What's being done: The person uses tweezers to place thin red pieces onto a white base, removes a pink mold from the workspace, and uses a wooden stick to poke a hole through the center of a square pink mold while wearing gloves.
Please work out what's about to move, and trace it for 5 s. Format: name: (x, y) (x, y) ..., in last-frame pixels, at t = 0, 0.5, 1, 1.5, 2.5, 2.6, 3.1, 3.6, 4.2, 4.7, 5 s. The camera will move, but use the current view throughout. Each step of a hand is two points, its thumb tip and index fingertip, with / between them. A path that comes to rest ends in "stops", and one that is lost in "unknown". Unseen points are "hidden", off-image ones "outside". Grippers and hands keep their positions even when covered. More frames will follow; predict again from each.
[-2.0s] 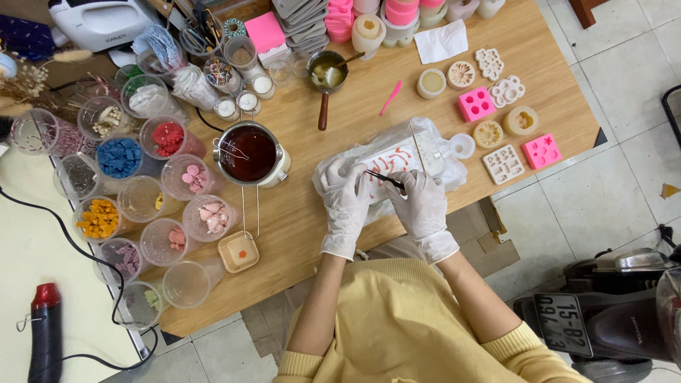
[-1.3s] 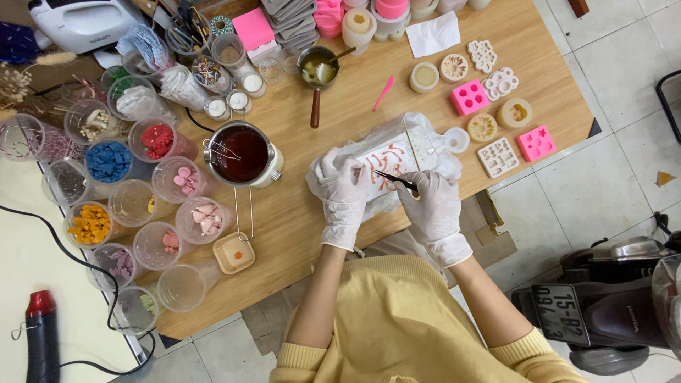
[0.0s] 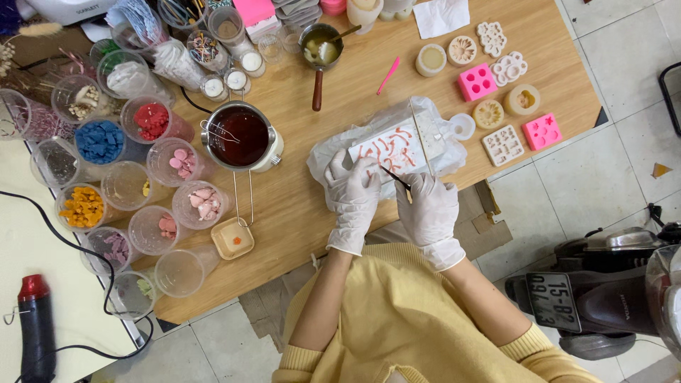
black tweezers: (397, 179) (413, 176) (401, 186) (406, 163) (402, 159) (403, 159) (411, 159) (406, 174) (412, 161) (415, 156) (416, 155)
left hand: (376, 176)/(374, 164) (374, 177)/(372, 163) (371, 174)/(376, 169) (363, 173)/(371, 161) (368, 183)/(375, 155) (368, 184)/(374, 156) (369, 182)/(375, 156) (367, 182)/(378, 161) (388, 171)/(384, 163) (388, 167)/(381, 152) (391, 164)/(382, 147)
right hand: (399, 185)/(406, 181) (413, 180)/(420, 179) (401, 190)/(406, 187) (402, 169)/(411, 165) (400, 165)/(408, 162) (403, 165)/(410, 161) (412, 162)/(416, 164) (404, 177)/(413, 173) (410, 166)/(418, 162) (414, 161)/(417, 161) (416, 159)/(417, 160)

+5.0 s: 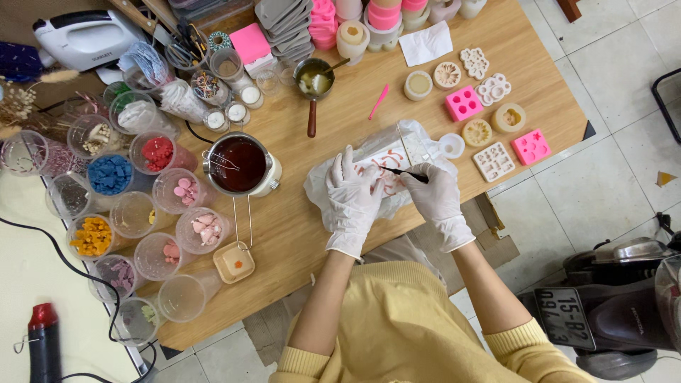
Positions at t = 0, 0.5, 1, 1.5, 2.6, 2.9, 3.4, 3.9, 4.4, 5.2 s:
black tweezers: (404, 172) (398, 178) (404, 182) (408, 185) (396, 169) (408, 170) (406, 177) (409, 176) (398, 187) (414, 187)
left hand: (381, 182)/(372, 166) (368, 184)/(357, 164) (364, 193)/(367, 171) (375, 216)/(378, 185) (375, 216)/(376, 191) (376, 215)/(376, 189) (381, 201)/(378, 167) (382, 201)/(372, 171) (379, 204)/(366, 182) (380, 216)/(376, 194)
right hand: (404, 176)/(406, 177) (398, 182)/(402, 179) (403, 188)/(409, 182) (406, 192)/(414, 188) (396, 174)/(400, 171) (408, 176)/(416, 171) (404, 183)/(413, 181) (409, 179)/(415, 179) (397, 190)/(404, 187) (412, 194)/(419, 185)

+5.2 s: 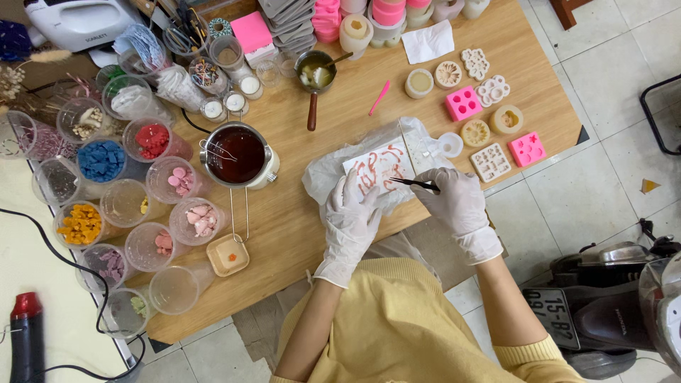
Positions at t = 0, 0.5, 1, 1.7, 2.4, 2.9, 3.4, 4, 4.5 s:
black tweezers: (415, 183) (406, 183) (417, 178) (406, 168) (417, 162) (427, 158) (415, 167) (414, 171) (424, 182)
left hand: (379, 211)/(377, 189) (379, 211)/(378, 185) (381, 209)/(378, 188) (380, 210)/(377, 189) (399, 190)/(390, 155) (399, 189)/(389, 155) (389, 197)/(373, 175) (397, 206)/(392, 168) (395, 206)/(389, 171)
right hand: (414, 190)/(420, 181) (406, 188)/(411, 184) (417, 184)/(422, 177) (404, 172)/(413, 166) (415, 166)/(421, 163) (427, 161)/(432, 157) (414, 169)/(421, 165) (413, 176)/(420, 169) (423, 189)/(429, 182)

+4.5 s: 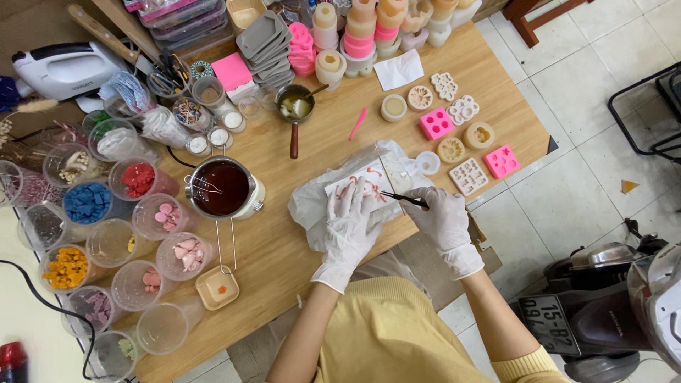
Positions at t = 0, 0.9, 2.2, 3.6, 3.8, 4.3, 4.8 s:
black tweezers: (404, 199) (406, 194) (399, 171) (404, 184) (398, 186) (400, 182) (409, 178)
left hand: (380, 223)/(371, 190) (380, 230)/(372, 195) (386, 212)/(379, 179) (386, 227)/(379, 190) stops
right hand: (404, 206)/(409, 198) (405, 199)/(412, 194) (400, 175)/(405, 169) (403, 189)/(409, 182) (397, 189)/(403, 183) (398, 187)/(404, 185) (409, 182)/(413, 175)

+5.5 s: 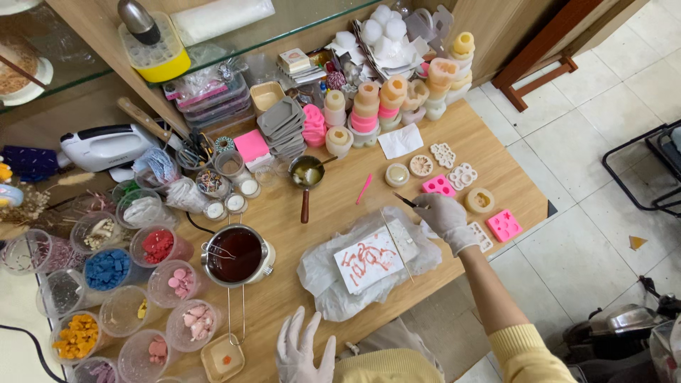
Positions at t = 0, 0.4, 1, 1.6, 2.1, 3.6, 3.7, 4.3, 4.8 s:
black tweezers: (409, 202) (386, 199) (380, 197) stops
square pink mold with four round cavities: (437, 187) (437, 187) (455, 172) (322, 348) (283, 357) (290, 370) (299, 348) (300, 319) outside
thin red piece: hidden hidden hidden hidden hidden (362, 314) (359, 313) (345, 303) (332, 319)
left hand: (330, 342)/(316, 315) (329, 316)/(321, 294) (338, 323)/(330, 295) (310, 331)/(320, 329) (271, 347)/(279, 341) (292, 331)/(300, 319) (301, 317)/(305, 307) (309, 304)/(288, 300) (330, 329)/(323, 311)
right hand: (418, 210)/(416, 204) (395, 205)/(396, 200) (447, 181)/(469, 162) (337, 358)/(333, 311) (352, 276)/(356, 269) (369, 318)/(351, 301) (365, 320)/(344, 296) (355, 303)/(351, 299) (341, 321)/(335, 316)

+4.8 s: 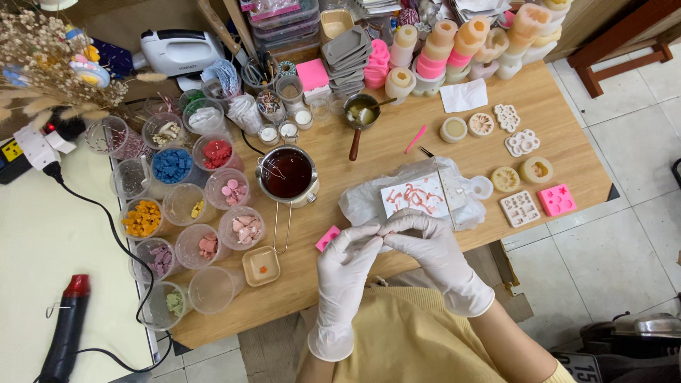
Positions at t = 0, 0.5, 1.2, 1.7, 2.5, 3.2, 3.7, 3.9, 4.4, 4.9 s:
thin red piece: (382, 235) (391, 237) (395, 242) (390, 247) (382, 233) (376, 236) (376, 236) (374, 233) (378, 238) (372, 246)
left hand: (379, 243)/(376, 226) (391, 243)/(381, 235) (386, 250)/(379, 237) (384, 256)/(378, 242) (379, 249)/(362, 222) (371, 242)/(367, 233) (381, 257)/(361, 211) (381, 256)/(365, 216) (373, 246)/(369, 237) (364, 253)/(362, 241)
right hand: (390, 239)/(385, 234) (399, 240)/(400, 231) (401, 245)/(402, 224) (397, 255)/(399, 238) (392, 236)/(390, 222) (387, 242)/(388, 227) (388, 240)/(388, 226) (385, 242)/(388, 227) (386, 247)/(388, 230) (388, 252)/(389, 213)

